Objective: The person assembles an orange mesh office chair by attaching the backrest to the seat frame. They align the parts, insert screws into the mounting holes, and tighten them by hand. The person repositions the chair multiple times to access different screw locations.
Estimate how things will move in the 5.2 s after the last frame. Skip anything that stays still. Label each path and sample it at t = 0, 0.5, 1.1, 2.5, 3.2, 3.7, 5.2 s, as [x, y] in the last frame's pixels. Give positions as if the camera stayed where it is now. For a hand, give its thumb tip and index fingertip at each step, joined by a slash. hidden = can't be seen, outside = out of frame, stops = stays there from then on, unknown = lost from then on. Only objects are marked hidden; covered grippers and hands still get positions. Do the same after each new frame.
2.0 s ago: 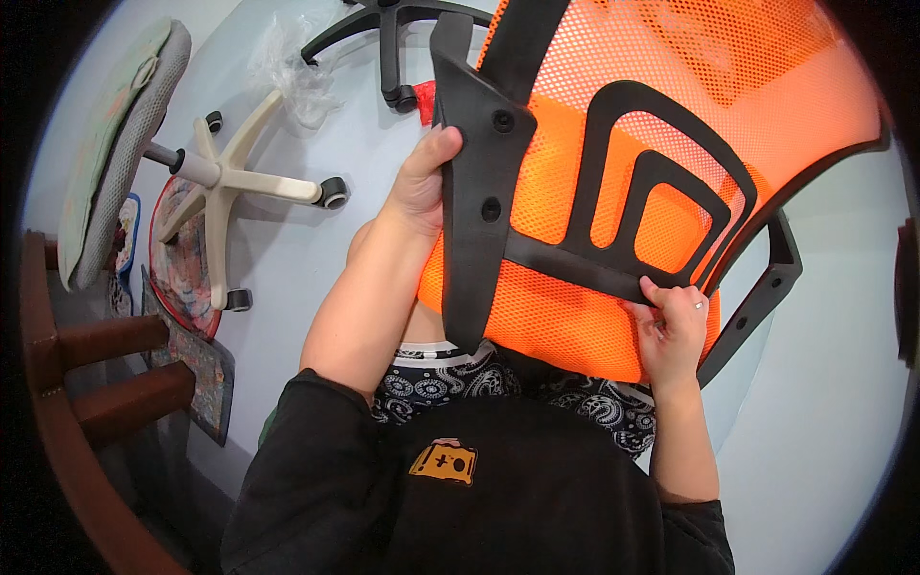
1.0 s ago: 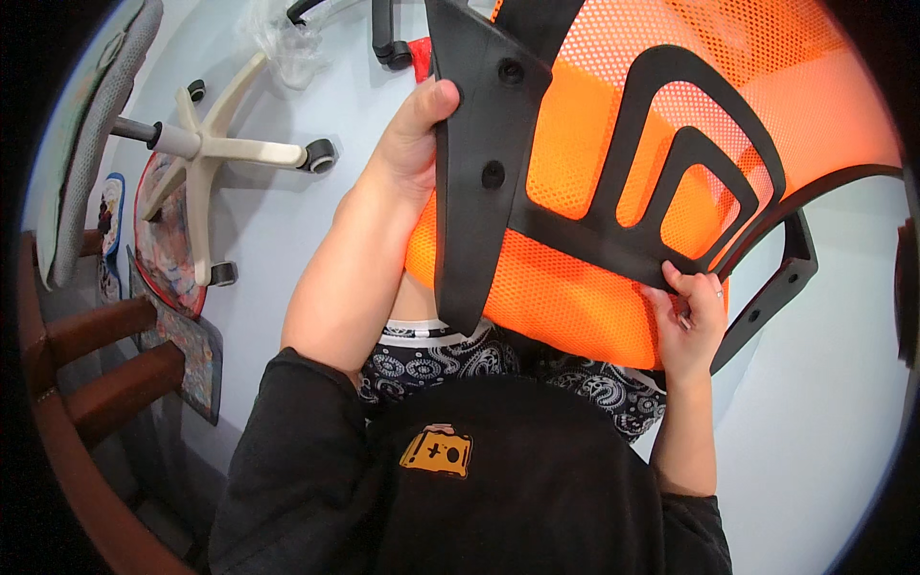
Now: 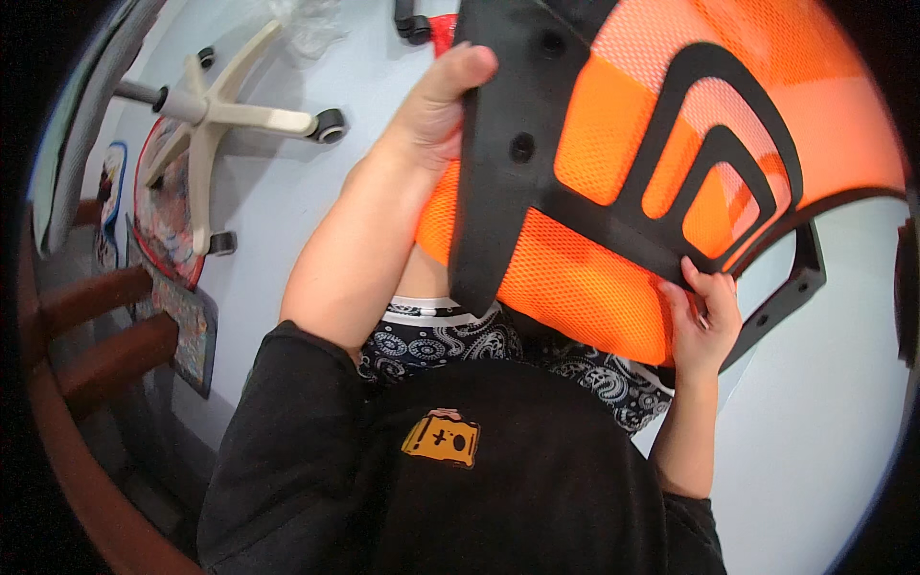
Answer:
orange chair seat with black armrests: [582, 259] [564, 256] [590, 253] [598, 258] [588, 255] [584, 256] [584, 262]
left hand: [495, 51]/[559, 40] [496, 48]/[556, 37] [477, 50]/[544, 45] [483, 50]/[543, 48] [486, 56]/[541, 47] [493, 52]/[543, 35] [498, 60]/[540, 38]

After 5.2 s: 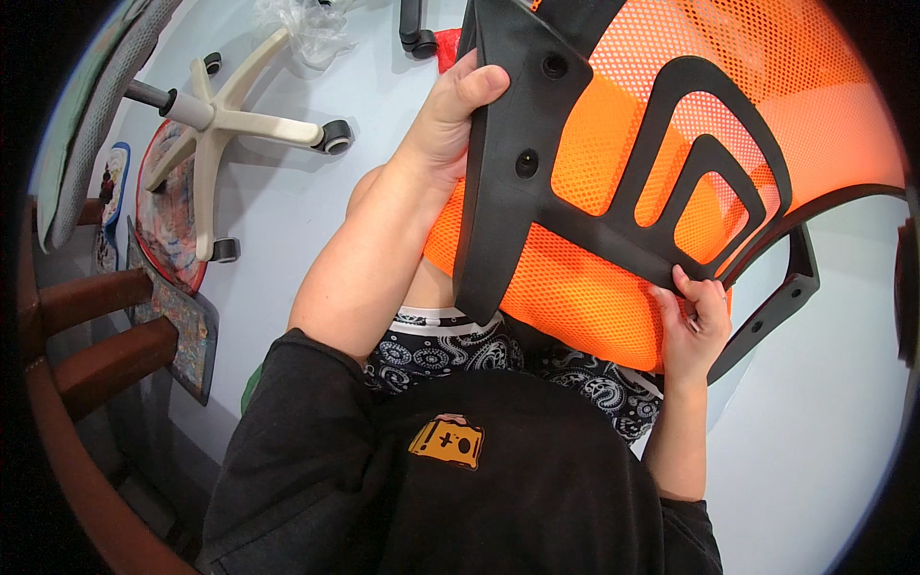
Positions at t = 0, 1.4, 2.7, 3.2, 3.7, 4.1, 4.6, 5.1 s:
orange mesh chair backrest: [730, 98] [731, 103] [707, 99] [693, 38] [678, 30] outside outside [697, 86]
orange chair seat with black armrests: [582, 270] [591, 265] [554, 277] [574, 247] [550, 227] [524, 196] [533, 216] [611, 299]
silver screw: hidden hidden hidden hidden hidden hidden [699, 321] [797, 361]
left hand: [503, 78]/[541, 56] [488, 67]/[541, 61] [408, 66]/[474, 52] [397, 34]/[425, 51] [388, 28]/[388, 40] [387, 17]/[375, 28] [363, 37]/[360, 43] [524, 95]/[494, 54]
right hand: [648, 289]/[671, 279] [641, 289]/[668, 278] [626, 287]/[644, 265] [600, 281]/[619, 257] [618, 303]/[632, 260] [704, 353]/[698, 352] [692, 319]/[695, 324] [796, 367]/[796, 359]

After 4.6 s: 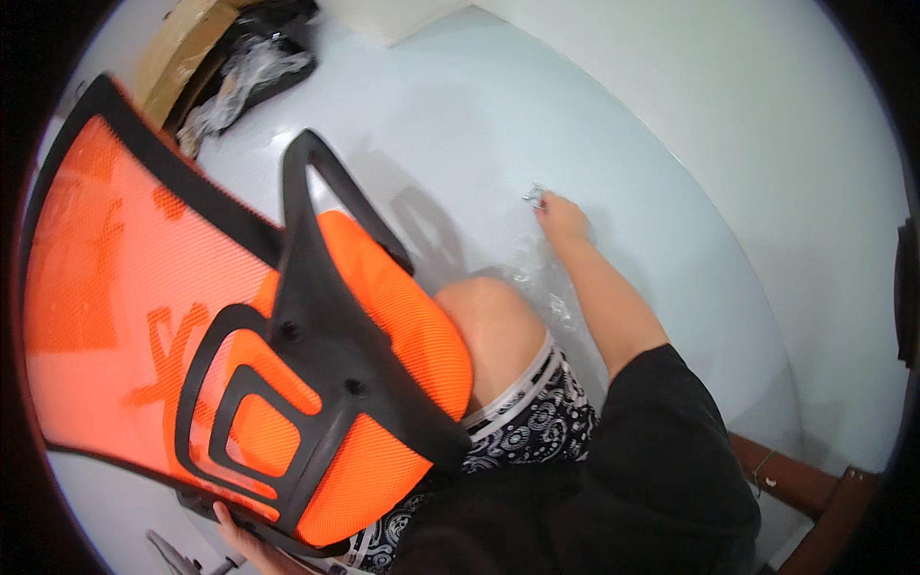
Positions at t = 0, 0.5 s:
orange mesh chair backrest: [158, 316] [191, 360]
orange chair seat with black armrests: [367, 388] [349, 479]
silver screw: [535, 198] [546, 125]
right hand: [529, 210]/[538, 204] [559, 127]/[540, 128]

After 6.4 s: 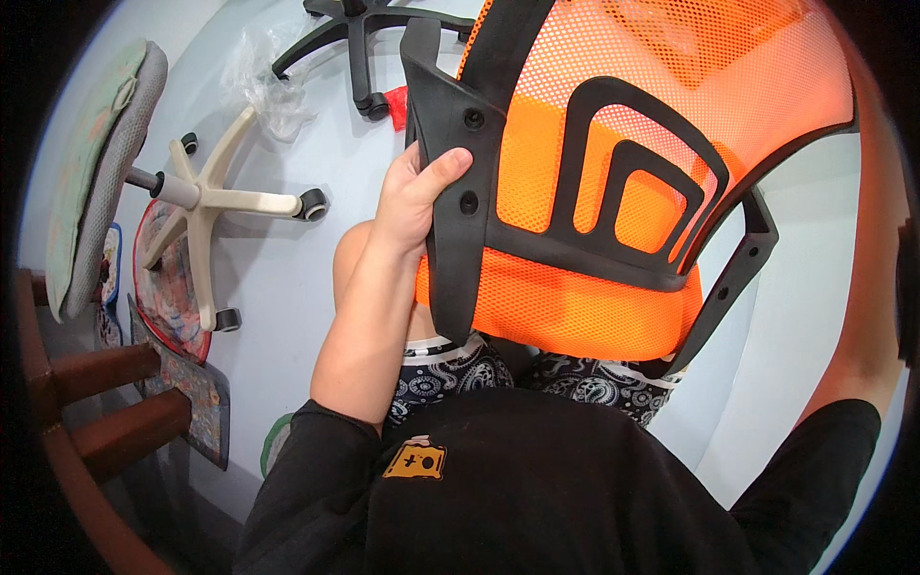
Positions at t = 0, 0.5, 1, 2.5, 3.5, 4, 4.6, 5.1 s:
orange mesh chair backrest: [668, 101] [661, 100] [637, 87] [646, 92] [653, 135] [640, 124] [623, 96] [606, 78]
orange chair seat with black armrests: [561, 280] [558, 280] [546, 279] [522, 282] [529, 280] [525, 279] [511, 281] [506, 275]
silver screw: hidden hidden hidden hidden [560, 200] [503, 187] [479, 211] [489, 193]
silver screw: hidden hidden hidden hidden [604, 215] [554, 195] [513, 210] [529, 196]
left hand: [465, 153]/[476, 135] [460, 155]/[469, 131] [460, 156]/[468, 130] [459, 150]/[465, 130] [453, 137]/[467, 127] [438, 149]/[468, 132] [471, 147]/[476, 125] [482, 144]/[485, 125]

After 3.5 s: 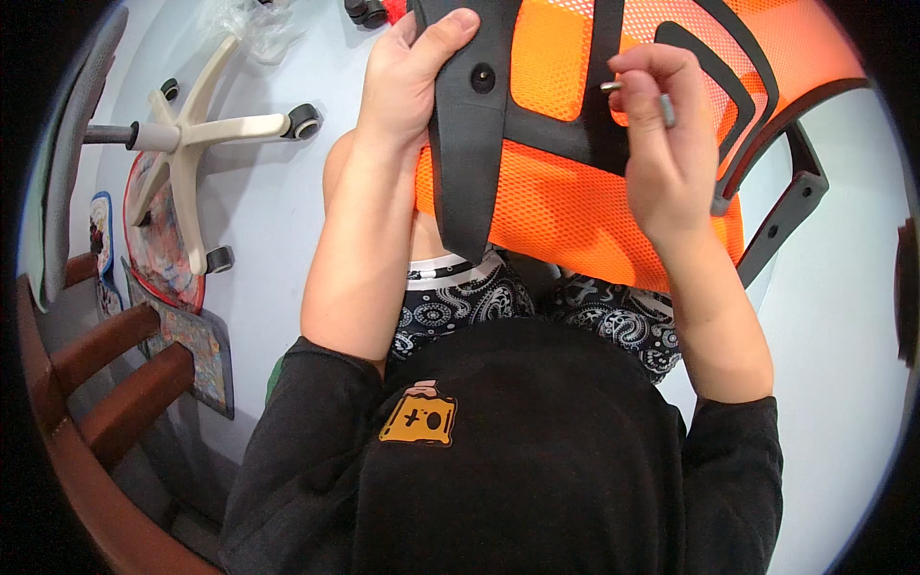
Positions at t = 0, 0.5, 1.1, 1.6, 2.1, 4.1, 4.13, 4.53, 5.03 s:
orange mesh chair backrest: [719, 36] [710, 15] outside outside outside outside stops
orange chair seat with black armrests: [563, 187] [562, 183] [542, 187] [535, 180] [549, 186] [532, 172] stops
silver screw: [611, 86] [535, 66] [502, 96] [515, 77] hidden hidden hidden [496, 83] [499, 85]
silver screw: [667, 111] [603, 79] [548, 96] [568, 81] [557, 101] [561, 138] [562, 135] [543, 104] [560, 107]
left hand: [467, 9]/[483, 8] [447, 17]/[486, 8] [491, 22]/[495, 4] [506, 17]/[506, 5] [514, 21]/[507, 6] [498, 28]/[498, 2] stops
right hand: [624, 73]/[604, 59] [550, 73]/[533, 53] [503, 103]/[514, 88] [522, 88]/[526, 74] [508, 98]/[514, 72] [505, 118]/[497, 85] [508, 116]/[501, 85] [478, 105]/[492, 74] [490, 105]/[502, 72]

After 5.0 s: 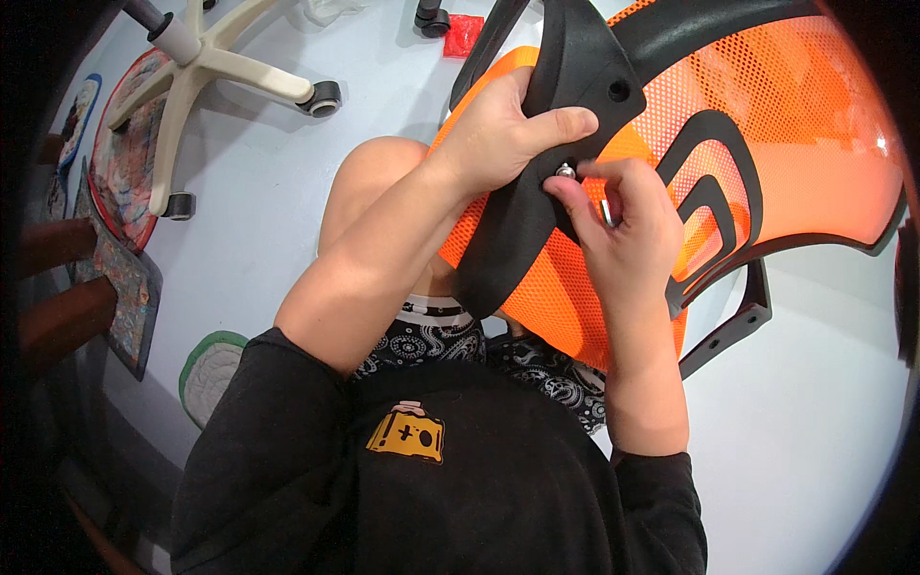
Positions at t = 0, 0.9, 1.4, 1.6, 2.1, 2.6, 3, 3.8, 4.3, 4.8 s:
right hand: [550, 184]/[575, 162] [552, 185]/[576, 172] [558, 186]/[577, 169] [559, 188]/[578, 164] [552, 182]/[573, 174] [546, 193]/[575, 177] [559, 192]/[584, 181] [553, 177]/[579, 180] [561, 178]/[584, 165] [545, 185]/[579, 185]

